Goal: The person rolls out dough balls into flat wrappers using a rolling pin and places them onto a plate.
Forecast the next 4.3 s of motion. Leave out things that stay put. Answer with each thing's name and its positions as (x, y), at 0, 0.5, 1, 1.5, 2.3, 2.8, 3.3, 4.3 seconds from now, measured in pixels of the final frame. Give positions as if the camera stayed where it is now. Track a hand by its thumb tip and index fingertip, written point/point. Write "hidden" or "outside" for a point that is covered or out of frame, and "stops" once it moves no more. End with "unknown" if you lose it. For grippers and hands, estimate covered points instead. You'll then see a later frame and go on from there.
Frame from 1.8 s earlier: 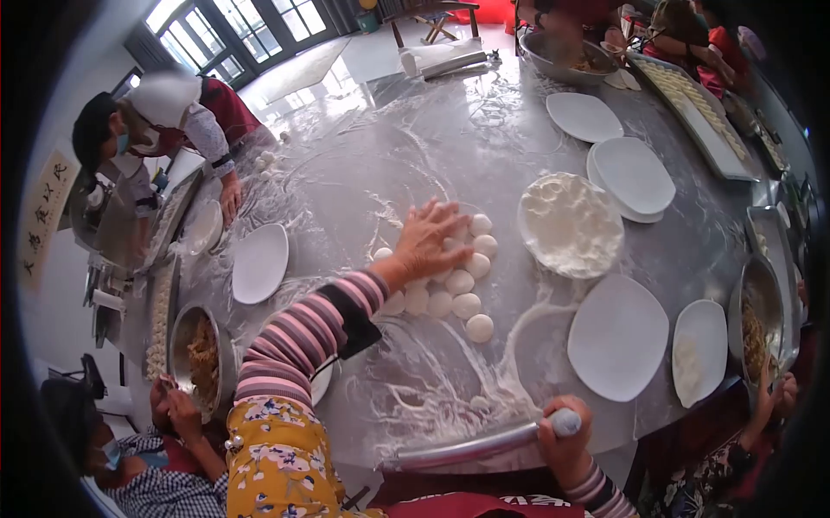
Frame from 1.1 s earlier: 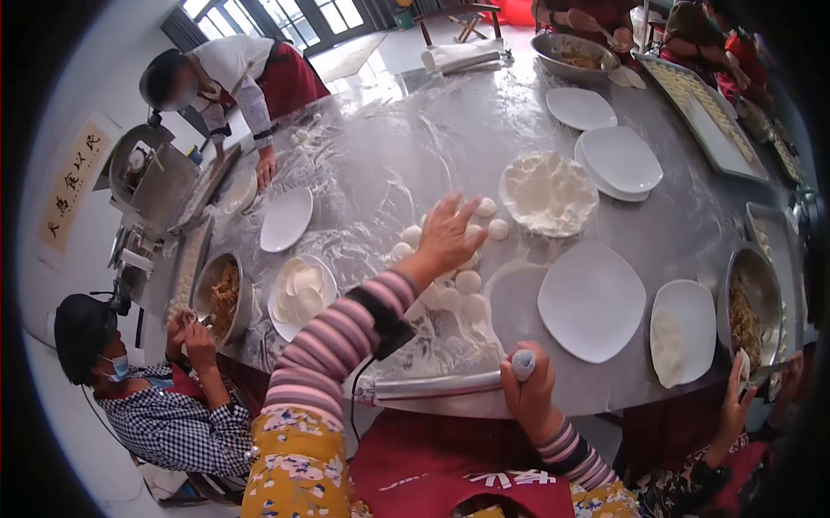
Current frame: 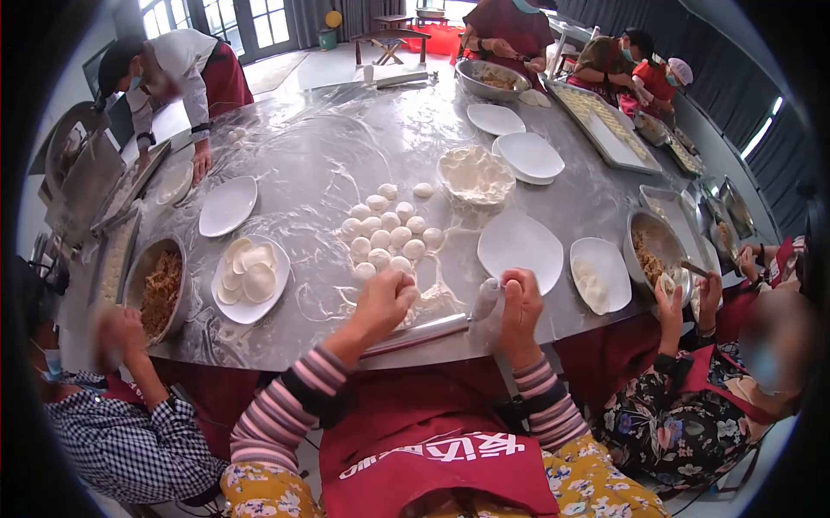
metal rolling pin with upright handle: (421, 333) (426, 328) (426, 328) (412, 340) (432, 341) (431, 333) (405, 329) (420, 338)
piece of white dough: (407, 295) (410, 302) (407, 301) (402, 323) (425, 304) (404, 315) (421, 299) (430, 314)
left hand: (412, 294)/(408, 286) (412, 303)/(408, 296) (413, 302)/(410, 295) (395, 320)/(390, 318) (410, 306)/(405, 306) (418, 311)/(413, 312) (421, 314)/(412, 316) (420, 307)/(416, 303)
right hand: (504, 285)/(509, 272) (522, 304)/(522, 298) (501, 309)/(496, 289) (483, 306)/(488, 312) (477, 300)/(488, 303) (470, 288)/(483, 284) (454, 283)/(452, 266) (469, 287)/(484, 287)

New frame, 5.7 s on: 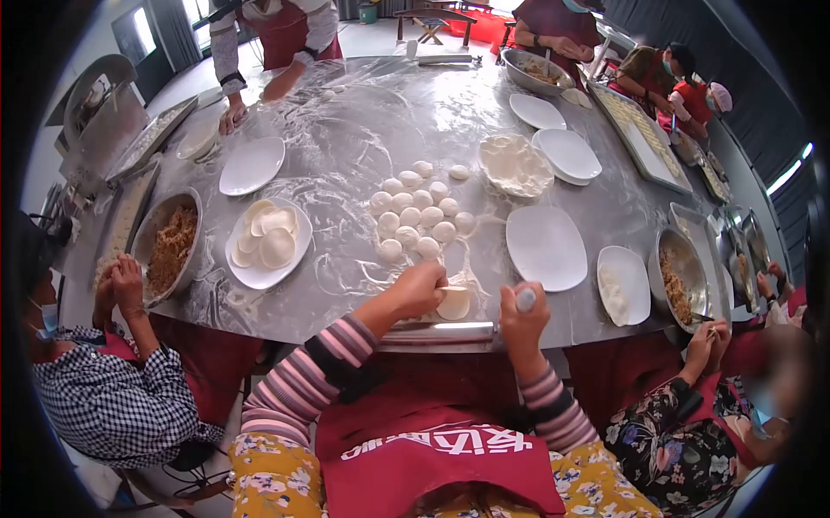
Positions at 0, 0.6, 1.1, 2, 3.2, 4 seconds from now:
metal rolling pin with upright handle: (438, 333) (440, 328) (438, 324) (445, 335) (439, 300) (434, 315)
piece of white dough: (453, 303) (453, 306) (450, 305) (543, 234) stops
piece of white dough: (464, 221) (464, 221) (464, 221) (464, 218) (459, 279) (443, 297)
left hand: (442, 293)/(440, 289) (446, 299)/(442, 296) (443, 293)/(442, 293) (466, 218)/(465, 208) (452, 280)/(445, 279) (434, 292)/(432, 290)
right hand: (503, 287)/(518, 293) (501, 281)/(515, 286) (501, 277)/(515, 281) (505, 309)/(521, 310) (487, 240)/(500, 238) (495, 257)/(510, 255)

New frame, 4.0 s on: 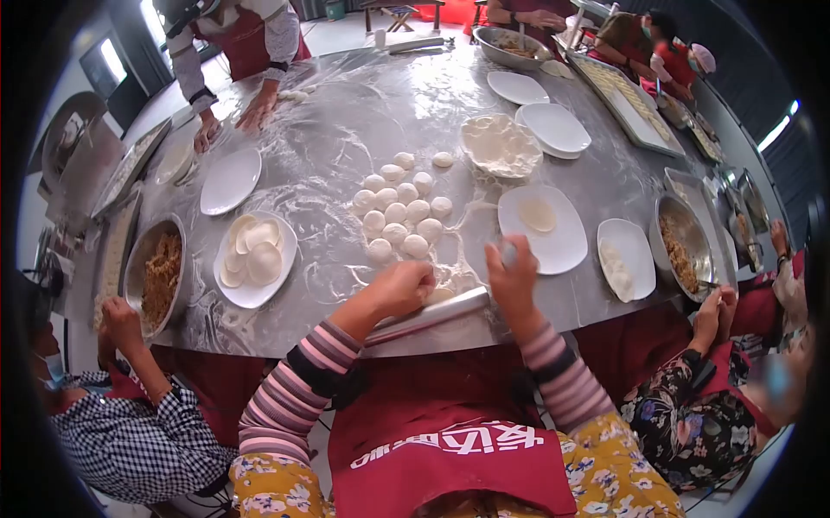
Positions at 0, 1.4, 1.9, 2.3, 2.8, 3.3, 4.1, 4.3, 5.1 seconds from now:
metal rolling pin with upright handle: (431, 315) (439, 322) (438, 321) (446, 335) (456, 335) (435, 330) (432, 334) (432, 301) (434, 312)
piece of white dough: (440, 293) (447, 296) (445, 299) (447, 306) (542, 243) stops
piece of white dough: (429, 229) (429, 229) (429, 229) (429, 229) (439, 226) (430, 292) (433, 307) (443, 279) (446, 287)
left hand: (429, 290)/(427, 287) (438, 296)/(434, 294) (432, 295)/(436, 290) (445, 290)/(439, 288) (438, 230)/(437, 219) (433, 281)/(430, 273) (424, 294)/(420, 289) (434, 279)/(432, 278) (440, 289)/(435, 286)
right hand: (488, 247)/(504, 243) (496, 260)/(512, 258) (498, 260)/(512, 259) (498, 294)/(515, 291) (503, 298)/(520, 295) (499, 282)/(514, 282) (500, 280)/(516, 279) (475, 231)/(490, 228) (485, 243)/(502, 241)

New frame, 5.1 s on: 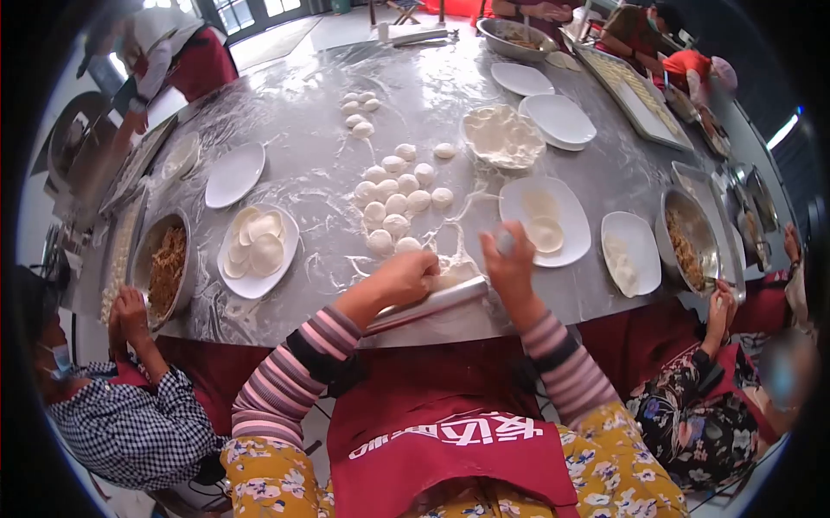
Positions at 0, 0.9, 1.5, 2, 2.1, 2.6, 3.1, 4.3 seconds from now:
metal rolling pin with upright handle: (431, 303) (436, 309) (437, 293) (428, 288) (433, 301) (451, 321) (441, 325) (432, 304)
piece of white dough: (445, 278) (446, 284) (447, 270) (437, 263) (443, 277) (525, 203) stops
piece of white dough: (441, 197) (441, 197) (441, 197) (441, 197) (441, 197) (455, 185) (447, 264) (448, 277)
left hand: (439, 281)/(434, 277) (434, 285)/(429, 284) (438, 273)/(435, 272) (430, 270)/(426, 267) (433, 277)/(427, 278) (460, 190)/(461, 178) (441, 253)/(438, 246) (436, 277)/(433, 275)
right hand: (483, 234)/(500, 232) (490, 248)/(505, 247) (476, 224)/(491, 223) (473, 215)/(489, 210) (483, 234)/(500, 231) (499, 294)/(518, 292) (501, 291)/(517, 290) (485, 240)/(501, 239)

